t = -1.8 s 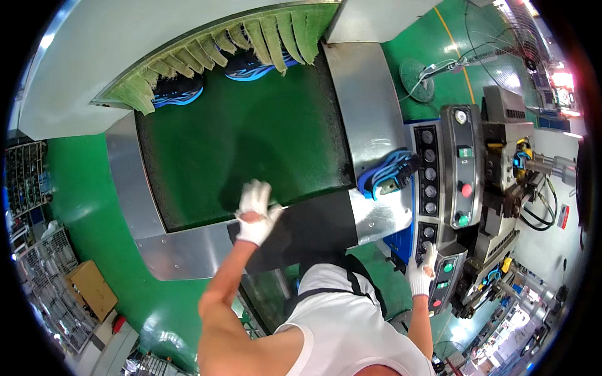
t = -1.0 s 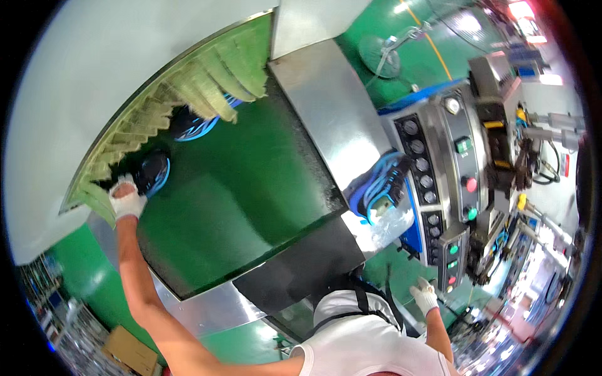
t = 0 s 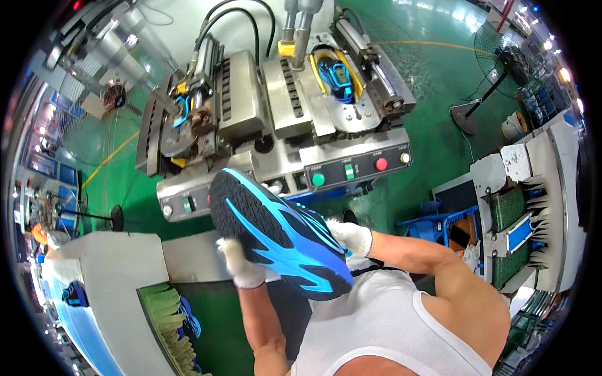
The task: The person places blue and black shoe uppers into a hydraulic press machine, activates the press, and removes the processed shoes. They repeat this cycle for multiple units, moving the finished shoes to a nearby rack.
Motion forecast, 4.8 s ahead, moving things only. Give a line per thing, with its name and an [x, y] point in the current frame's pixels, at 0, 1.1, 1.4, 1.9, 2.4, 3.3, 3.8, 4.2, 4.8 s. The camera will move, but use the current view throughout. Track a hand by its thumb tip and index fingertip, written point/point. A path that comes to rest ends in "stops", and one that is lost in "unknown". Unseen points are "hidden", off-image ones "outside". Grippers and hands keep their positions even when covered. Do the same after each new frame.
blue and black sneaker: [239, 250] [239, 250] [239, 250] [239, 250] [239, 250] [263, 253] [428, 235] [525, 203] [528, 198]
blue and black sneaker: [280, 237] [412, 137] [354, 74] [343, 80] [339, 62] stops
blue and black sneaker: [336, 79] [328, 75] [312, 168] [274, 244] [266, 231] [308, 245] [469, 254] [526, 259] [531, 253]
left hand: [221, 248]/[235, 214] [325, 71]/[302, 65] [304, 190]/[288, 161] [281, 254]/[259, 248] [287, 239]/[266, 234] [266, 270]/[245, 267] [410, 255]/[403, 231] [515, 210]/[516, 187] [443, 231]/[439, 226]
right hand: [326, 230]/[305, 238] [417, 176]/[418, 166] [358, 79]/[357, 80] [331, 81]/[342, 78] [333, 194]/[316, 168] [313, 243]/[311, 243] [464, 269]/[465, 267] [518, 260]/[519, 272] [487, 224]/[489, 217]

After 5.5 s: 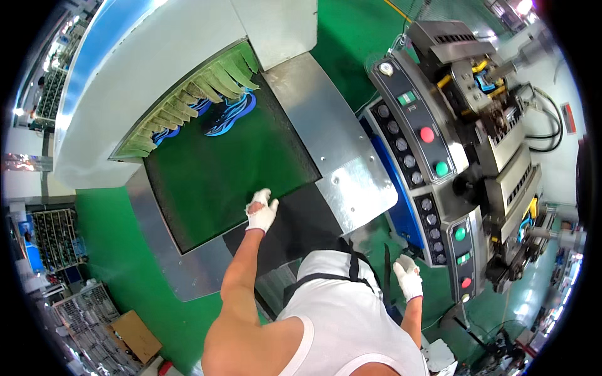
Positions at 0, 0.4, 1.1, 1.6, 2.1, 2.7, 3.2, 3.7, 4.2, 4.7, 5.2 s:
blue and black sneaker: [485, 82] [485, 82] [485, 82] [485, 82] [463, 85] [376, 128] [346, 145] [346, 144] [342, 149] stops
blue and black sneaker: [229, 113] [234, 112] [341, 188] [458, 217] [480, 222] [471, 85] [464, 101] [481, 79] stops
blue and black sneaker: [166, 134] [166, 134] [166, 134] [166, 134] [166, 134] [166, 134] [166, 134] [166, 134] [166, 134] [172, 138] [188, 155]
left hand: [276, 201]/[268, 193] [228, 128]/[211, 114] [338, 203]/[336, 184] [470, 97]/[472, 77] [471, 84]/[463, 61] [364, 145]/[348, 121] [349, 166]/[336, 148] [346, 166]/[336, 146] [301, 158]/[286, 144] [163, 134]/[151, 132] [169, 152]/[171, 152]
right hand: [396, 266]/[402, 257] [399, 277]/[406, 273] [330, 207]/[337, 181] [452, 242]/[447, 233] [470, 256]/[470, 245] [478, 81]/[479, 83] [464, 83]/[463, 84] [446, 125]/[467, 107] [414, 182]/[430, 158] [418, 274]/[428, 271] [398, 244]/[411, 236]

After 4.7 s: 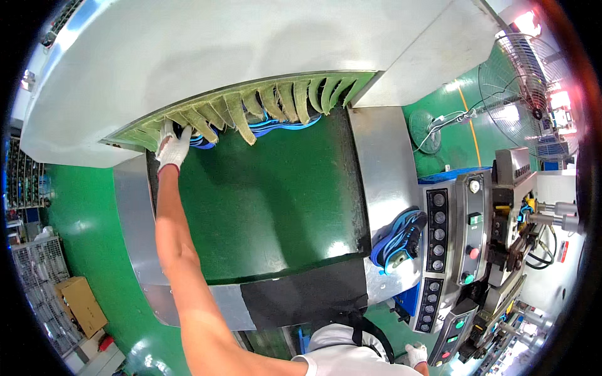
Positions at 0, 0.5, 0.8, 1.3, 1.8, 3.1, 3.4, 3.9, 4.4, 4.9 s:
blue and black sneaker: [504, 325] [504, 325] [504, 325] [504, 325] [504, 325] [437, 327] [422, 278] [429, 276] [405, 273] [412, 355]
blue and black sneaker: [399, 240] [399, 240] [399, 240] [399, 240] [399, 240] [399, 240] [399, 240] [399, 240] [407, 233] [412, 324]
blue and black sneaker: [198, 139] [220, 179] [302, 272] [451, 346] [447, 375] [488, 306] [490, 312] [504, 320] stops
left hand: [187, 128]/[170, 117] [192, 163]/[193, 161] [252, 224]/[266, 226] [466, 330]/[465, 326] [496, 326]/[504, 311] [426, 335]/[438, 305] [411, 286]/[421, 266] [422, 299]/[429, 273] [396, 253]/[396, 231] [395, 329]/[413, 311]
right hand: [407, 345]/[414, 342] [407, 324]/[416, 317] [400, 319]/[406, 296] [435, 333]/[445, 318] outside [489, 302]/[487, 302] [491, 305]/[487, 313] [427, 317]/[452, 305] [394, 279]/[401, 284] [409, 361]/[403, 361]

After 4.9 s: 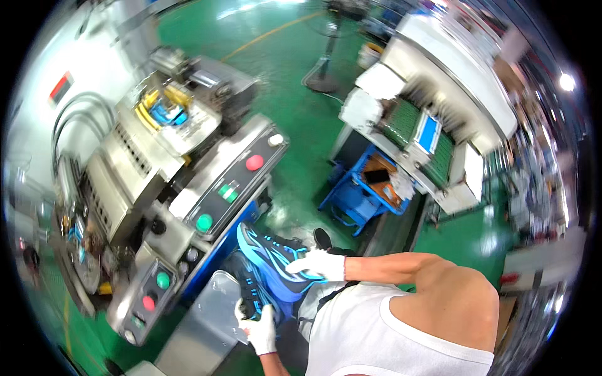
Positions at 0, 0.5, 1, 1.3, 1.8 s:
blue and black sneaker: [279, 262] [433, 162] [444, 143] [448, 137] [448, 137]
blue and black sneaker: [252, 291] [402, 131] [416, 100] [415, 104] [415, 104]
left hand: [268, 308]/[242, 300] [396, 150]/[385, 128] [421, 110]/[407, 94] [325, 217]/[314, 211] [285, 340]/[259, 343]
right hand: [287, 267]/[292, 269] [432, 174]/[442, 178] [448, 138]/[460, 140] [385, 149]/[386, 133] [327, 226]/[322, 216]

